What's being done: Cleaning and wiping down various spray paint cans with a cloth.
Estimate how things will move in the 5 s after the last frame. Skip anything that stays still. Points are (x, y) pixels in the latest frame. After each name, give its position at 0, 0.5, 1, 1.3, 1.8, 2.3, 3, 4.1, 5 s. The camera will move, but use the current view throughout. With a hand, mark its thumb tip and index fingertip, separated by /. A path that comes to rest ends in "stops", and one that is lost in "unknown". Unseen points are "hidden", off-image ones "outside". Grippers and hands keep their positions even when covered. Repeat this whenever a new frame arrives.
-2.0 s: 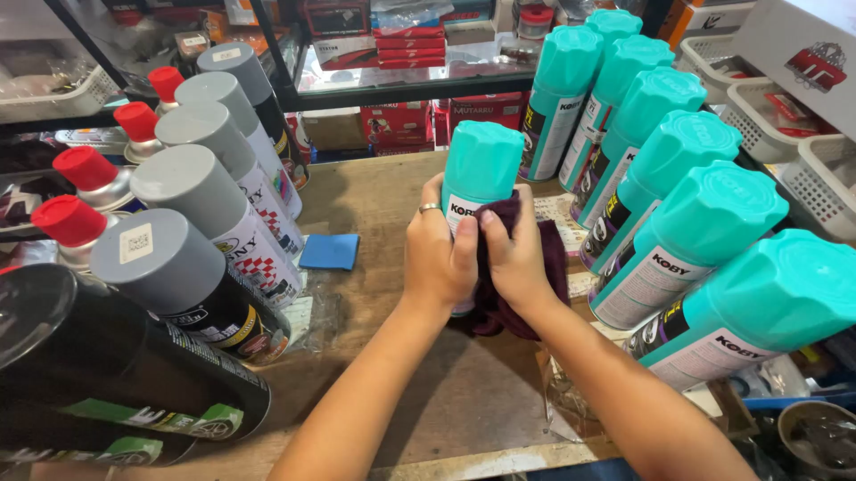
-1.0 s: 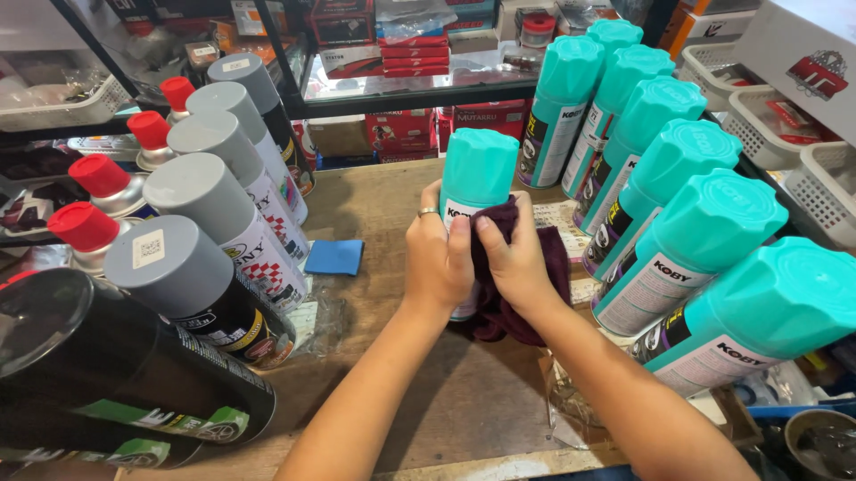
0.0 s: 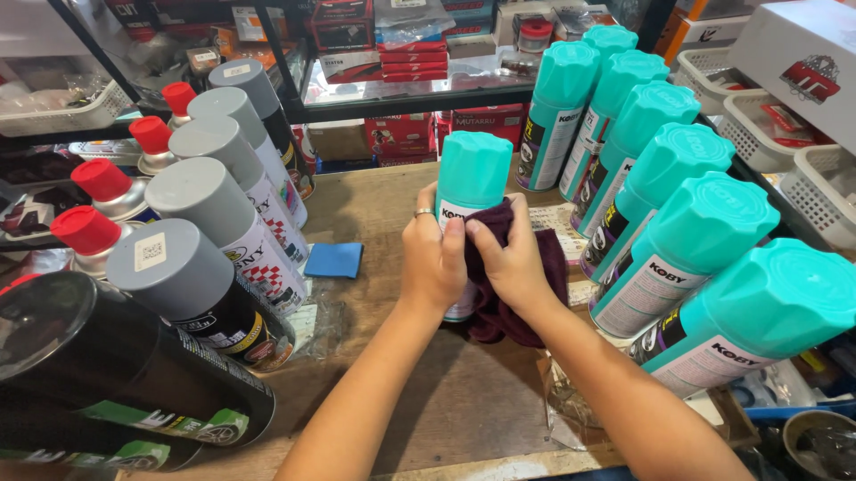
teal Koby spray can: (465, 222) (466, 221) (460, 201) (457, 203) (453, 212) (456, 228) stops
maroon cloth: (522, 287) (521, 282) (488, 263) (481, 267) (495, 272) (525, 282) (532, 288) (511, 291) (496, 292)
left hand: (465, 220)/(452, 182) (455, 214)/(451, 183) (439, 213)/(438, 185) (436, 212)/(438, 186) (427, 203)/(435, 180) (426, 208)/(441, 185) (429, 214)/(446, 194) (437, 226)/(439, 201) (443, 227)/(461, 214)
right hand: (464, 222)/(486, 213) (461, 227)/(485, 213) (476, 209)/(481, 203) (475, 210)/(476, 200) (466, 229)/(468, 204) (469, 239)/(475, 207) (470, 241)/(477, 212) (470, 232)/(487, 216) (486, 215)/(509, 181)

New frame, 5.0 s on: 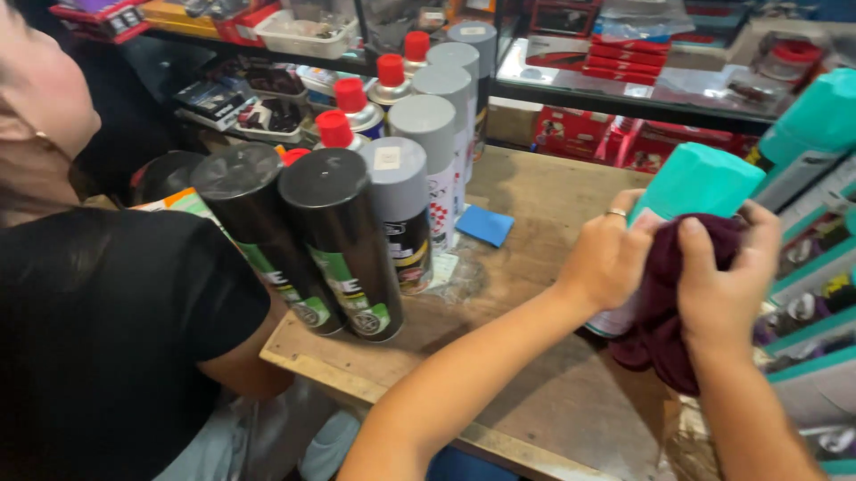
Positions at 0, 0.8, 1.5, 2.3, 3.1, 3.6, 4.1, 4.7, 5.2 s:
teal Koby spray can: (658, 234) (657, 236) (657, 235) (616, 216) (615, 225) (621, 237) (616, 251) (630, 248) (628, 249)
left hand: (648, 224)/(665, 220) (633, 210)/(657, 205) (644, 213)/(659, 201) (603, 176)/(602, 199) (601, 188)/(624, 209) (625, 215)/(622, 223) (639, 227)/(620, 248) (624, 198)/(617, 225) (651, 228)/(627, 252)
right hand: (693, 229)/(736, 203) (654, 238)/(706, 209) (641, 251)/(731, 231) (583, 268)/(657, 219) (619, 261)/(612, 246) (726, 235)/(651, 214) (726, 243)/(649, 285) (746, 237)/(650, 222) (716, 242)/(642, 226)

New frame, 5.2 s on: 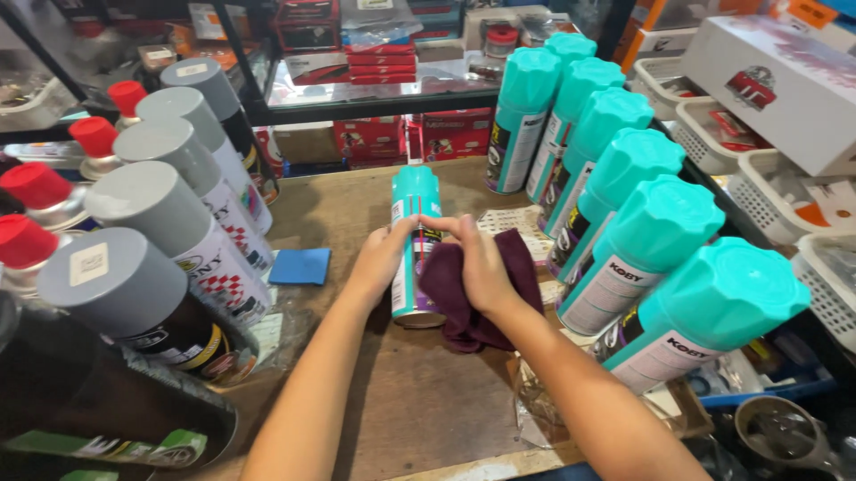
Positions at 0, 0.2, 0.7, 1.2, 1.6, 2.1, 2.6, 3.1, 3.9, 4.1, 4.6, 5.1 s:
right hand: (470, 216)/(417, 220) (466, 215)/(416, 219) (443, 231)/(412, 215) (444, 232)/(422, 209) (435, 234)/(417, 211) (427, 243)/(413, 216) stops

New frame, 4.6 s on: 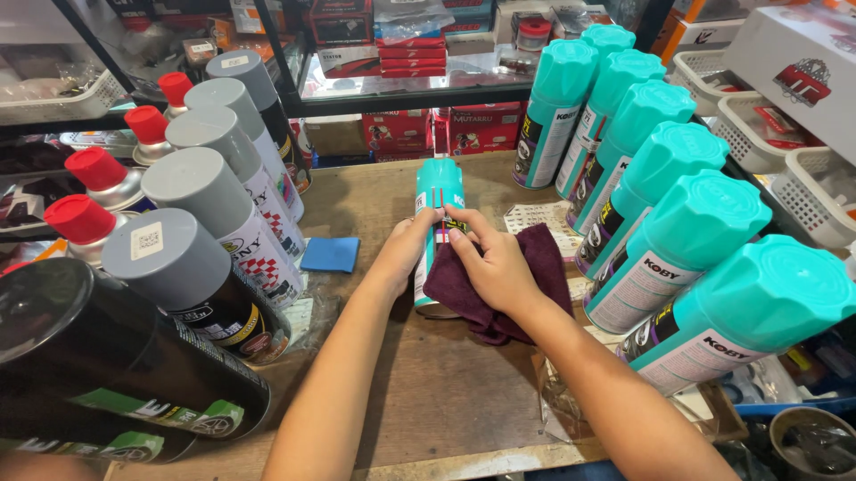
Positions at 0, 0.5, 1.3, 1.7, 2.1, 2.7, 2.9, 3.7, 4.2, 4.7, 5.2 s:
maroon cloth: (495, 287) (497, 287) (500, 287) (503, 290) stops
left hand: (447, 206)/(442, 223) (450, 208)/(443, 226) (440, 200)/(446, 217) (430, 200)/(442, 217) (448, 209)/(444, 231) (445, 206)/(442, 228) (454, 209)/(444, 229) stops
right hand: (454, 236)/(439, 213) (456, 235)/(441, 214) (451, 237)/(442, 218) (456, 240)/(449, 219) (454, 247)/(449, 214) stops

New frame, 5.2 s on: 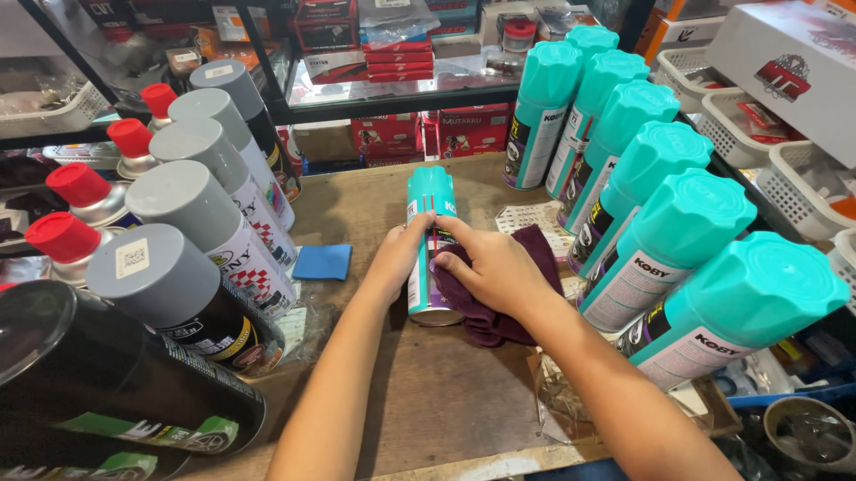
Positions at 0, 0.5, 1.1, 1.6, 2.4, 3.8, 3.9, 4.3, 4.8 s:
maroon cloth: (498, 291) (497, 291) (498, 293) (497, 291) (496, 291) (494, 294) (496, 294) (497, 298) (483, 383)
left hand: (443, 211)/(437, 242) (439, 216)/(429, 232) (441, 222)/(435, 237) (443, 220)/(439, 236) (436, 212)/(437, 227) (424, 206)/(431, 221) (416, 199)/(423, 214) (419, 198)/(425, 222) (403, 199)/(421, 226)
right hand: (440, 256)/(432, 219) (452, 242)/(462, 217) (447, 249)/(438, 215) (446, 247)/(434, 215) (445, 247)/(446, 209) (454, 242)/(436, 217) (458, 241)/(436, 217) (464, 246)/(438, 224) (472, 343)/(465, 334)

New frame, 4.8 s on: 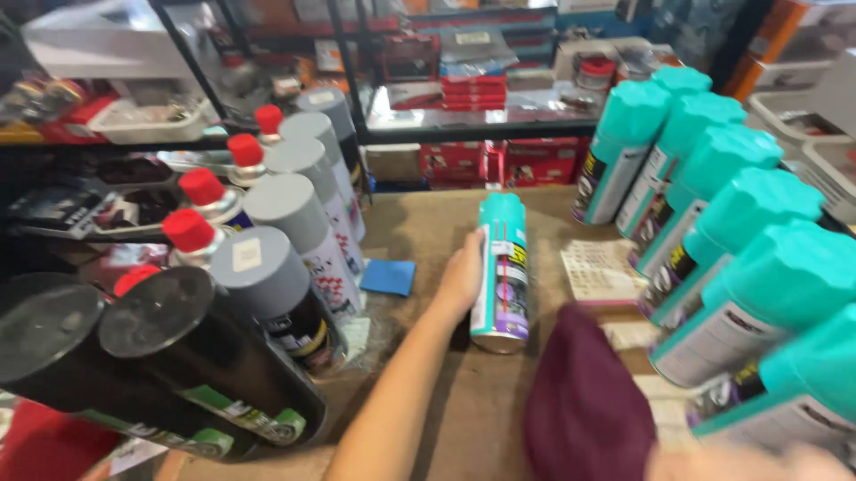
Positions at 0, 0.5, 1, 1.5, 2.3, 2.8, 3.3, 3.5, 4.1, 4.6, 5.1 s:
teal Koby spray can: (502, 271) (494, 268) (498, 267) (488, 242) (481, 235) (493, 238) (500, 242) (499, 242) (552, 259) (556, 255) (516, 248)
maroon cloth: (586, 408) (586, 408) (586, 408) (586, 408) (537, 364) (538, 367) (538, 378) (538, 379) (534, 382) (531, 374) (593, 376)
left hand: (481, 224)/(493, 251) (480, 226)/(485, 250) (486, 225)/(488, 247) (484, 233)/(475, 210) (495, 225)/(470, 217) (500, 234)/(478, 211) (508, 238)/(481, 210) (511, 239)/(483, 208) (561, 296)/(535, 218) (567, 299)/(546, 212) (527, 256)/(494, 213)
right hand: (536, 372)/(529, 363) outside unknown

